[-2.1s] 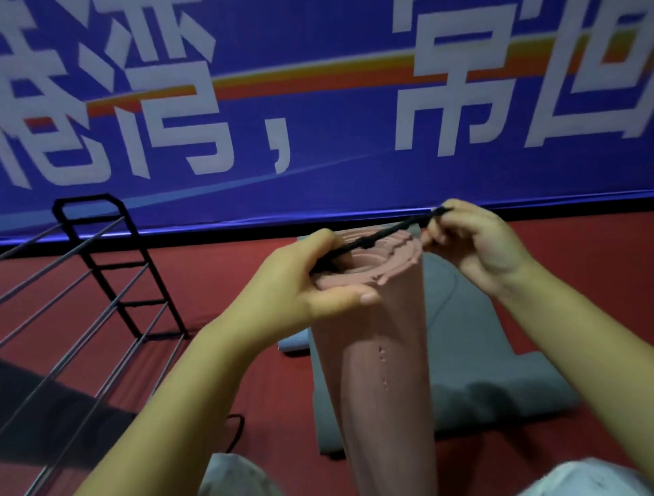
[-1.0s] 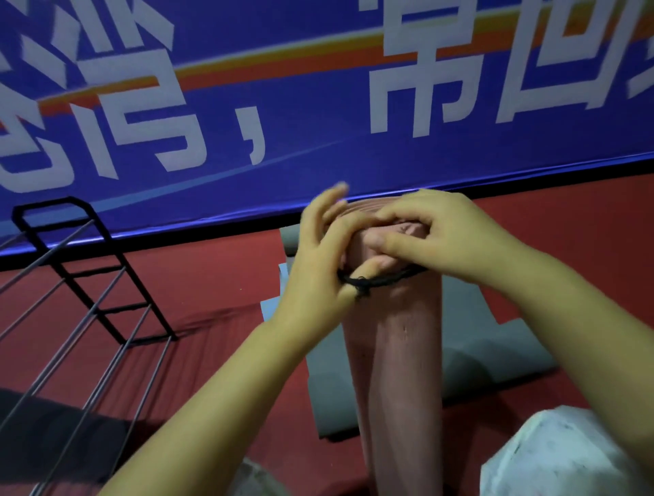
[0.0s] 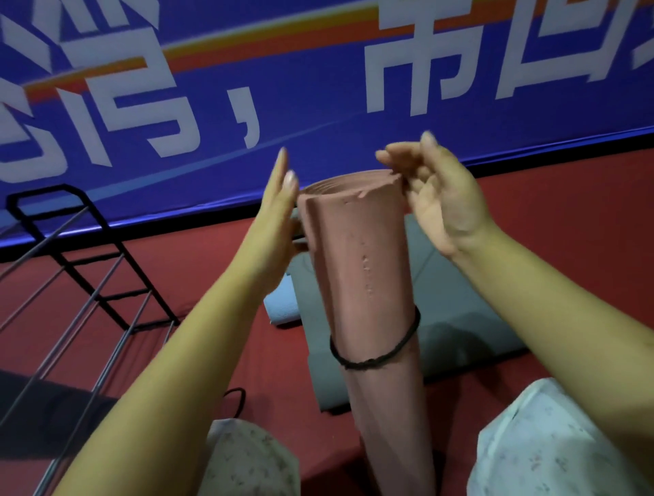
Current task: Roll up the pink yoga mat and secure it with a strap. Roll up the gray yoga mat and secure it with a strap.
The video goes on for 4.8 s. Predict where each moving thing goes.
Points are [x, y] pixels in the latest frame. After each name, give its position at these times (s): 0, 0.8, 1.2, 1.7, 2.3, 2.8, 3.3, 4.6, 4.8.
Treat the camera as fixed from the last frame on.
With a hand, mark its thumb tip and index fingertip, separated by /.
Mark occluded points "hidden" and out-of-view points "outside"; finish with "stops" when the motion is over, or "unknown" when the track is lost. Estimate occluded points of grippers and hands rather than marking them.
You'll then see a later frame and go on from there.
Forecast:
pink yoga mat: [372, 337] [337, 339] [334, 363] [222, 248] outside outside outside [54, 390] [54, 390]
black elastic strap: [376, 361] [322, 350] [303, 304] outside outside outside hidden hidden outside
left hand: [305, 172]/[302, 153] [240, 190]/[253, 205] [259, 228]/[226, 202] outside unknown
right hand: [414, 136]/[390, 148] [332, 202]/[323, 216] [265, 241]/[272, 210] outside outside outside outside outside [115, 246]/[141, 251]

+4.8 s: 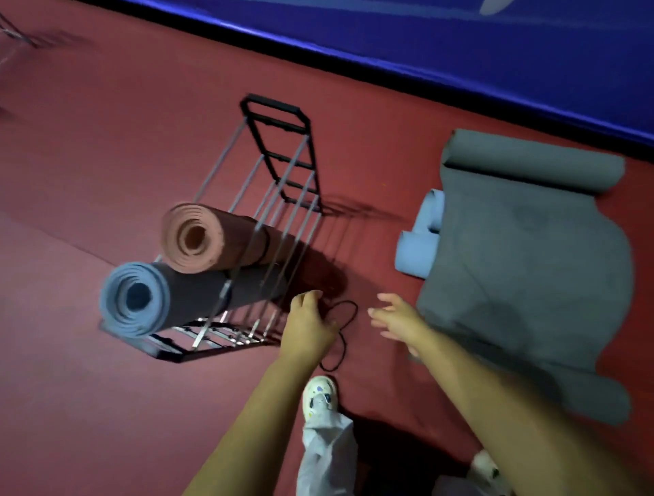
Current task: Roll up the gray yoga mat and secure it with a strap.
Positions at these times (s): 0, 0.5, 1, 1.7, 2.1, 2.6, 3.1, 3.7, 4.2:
gray yoga mat: [526, 266] [526, 266] [513, 291] [522, 317] [502, 359] [496, 375] [498, 363] [497, 365] [501, 388]
left hand: [335, 320]/[320, 290] [486, 380]/[476, 356] [476, 332]/[464, 328] [489, 397]/[483, 384] [466, 481]/[459, 458] outside/[456, 493] [472, 484]/[470, 472] [468, 482]/[468, 465] outside
right hand: [368, 313]/[374, 299] [521, 401]/[523, 389] [492, 343]/[491, 340] [507, 392]/[517, 381] [493, 487]/[490, 473] outside outside outside/[499, 484] outside

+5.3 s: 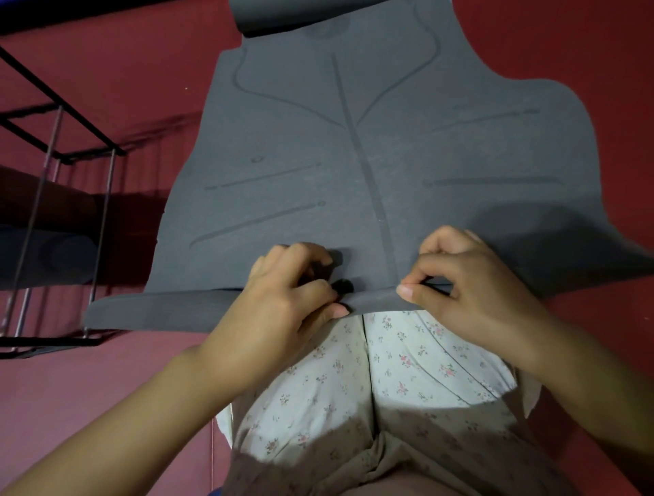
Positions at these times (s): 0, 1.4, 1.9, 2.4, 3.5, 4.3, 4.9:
gray yoga mat: [363, 169] [365, 175] [363, 172] [355, 151] [350, 140] [351, 138] [347, 130]
left hand: [347, 301]/[331, 296] [336, 293]/[311, 276] [329, 293]/[312, 269] [327, 259]/[304, 248] [299, 259]/[306, 237] [340, 266]/[300, 210] [343, 232]/[316, 197]
right hand: [396, 288]/[408, 293] [430, 268]/[423, 262] [407, 295]/[422, 264] [413, 245]/[412, 243] [419, 245]/[411, 233] [368, 254]/[394, 191] [362, 227]/[377, 179]

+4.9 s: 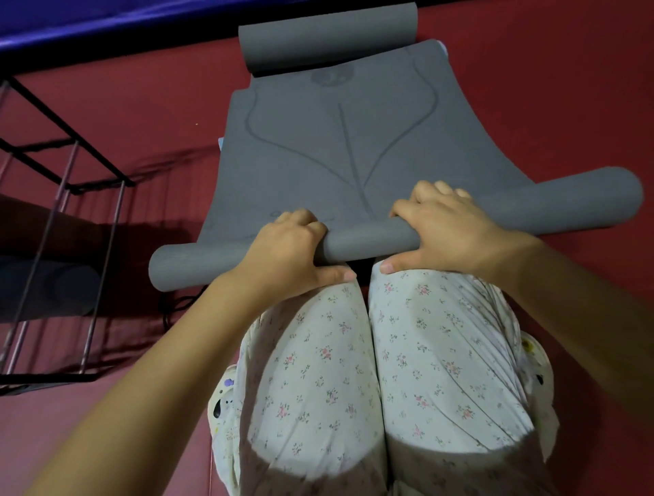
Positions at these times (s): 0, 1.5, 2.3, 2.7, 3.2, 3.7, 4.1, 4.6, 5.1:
gray yoga mat: [360, 174] [375, 225] [374, 221] [371, 209] [364, 191] [358, 173] [358, 171] [357, 169] [360, 164]
left hand: [356, 272]/[328, 236] [354, 379]/[337, 330] [363, 363]/[318, 285] [372, 340]/[317, 263] [368, 293]/[340, 221] [358, 233]/[331, 241] [361, 230]/[333, 223] [345, 295]/[320, 232] [341, 265]/[324, 225]
right hand: [375, 267]/[387, 219] [432, 363]/[404, 326] [421, 318]/[396, 281] [396, 266]/[387, 241] [382, 213]/[371, 208] [372, 197]/[379, 203] [378, 278]/[379, 215] [375, 265]/[366, 212] [393, 257]/[381, 199]

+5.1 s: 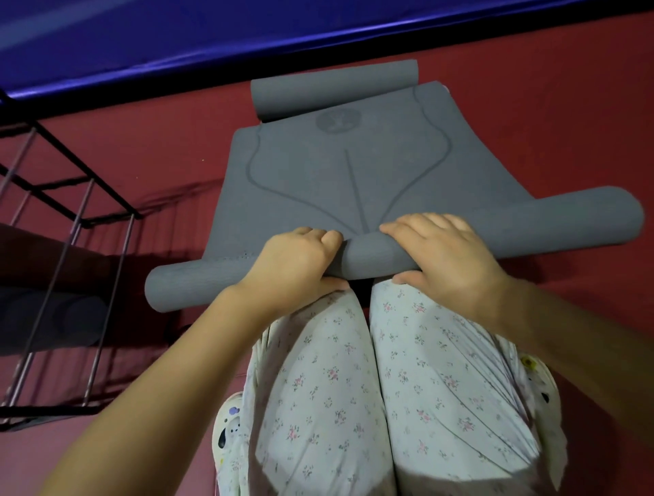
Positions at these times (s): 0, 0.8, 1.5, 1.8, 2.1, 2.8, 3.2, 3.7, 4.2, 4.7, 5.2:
gray yoga mat: [358, 194] [381, 254] [373, 245] [369, 243] [370, 238] [363, 215] [361, 201] [358, 202] [364, 207] [385, 254] [388, 262]
left hand: [344, 286]/[327, 250] [366, 390]/[358, 316] [341, 349]/[350, 301] [359, 361]/[346, 302] [387, 350]/[344, 280] [370, 244]/[349, 251] [356, 211]/[333, 236] [342, 305]/[324, 252] [330, 294]/[324, 238] [343, 374]/[338, 319] [356, 353]/[354, 312]
right hand: [392, 278]/[379, 225] [400, 392]/[394, 318] [385, 325]/[379, 282] [418, 366]/[411, 310] [408, 344]/[407, 287] [383, 235]/[373, 225] [374, 207]/[385, 226] [378, 261]/[386, 222] [392, 279]/[385, 225] [426, 391]/[432, 324] [407, 383]/[410, 304]

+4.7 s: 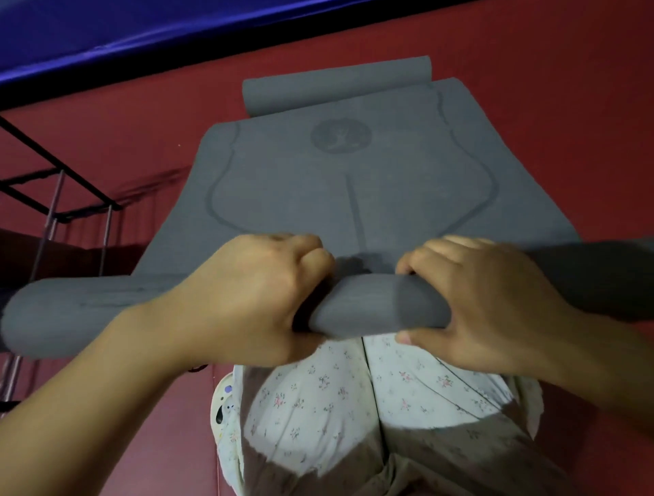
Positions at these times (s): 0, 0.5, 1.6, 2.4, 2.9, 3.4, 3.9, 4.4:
gray yoga mat: [356, 220] [359, 228] [341, 197] [338, 189] [343, 180] [345, 181] [360, 207] [365, 258]
left hand: [320, 337]/[313, 286] [332, 317]/[330, 280] [330, 237]/[324, 217] [321, 186]/[317, 200] [327, 236]/[296, 198] [321, 249]/[299, 194] [325, 285]/[297, 222] [337, 367]/[321, 302]
right hand: [399, 347]/[405, 285] [383, 342]/[383, 268] [353, 196]/[358, 209] [358, 191]/[358, 182] [358, 176]/[361, 180] [354, 250]/[350, 172] [382, 285]/[379, 207] [392, 365]/[370, 254]

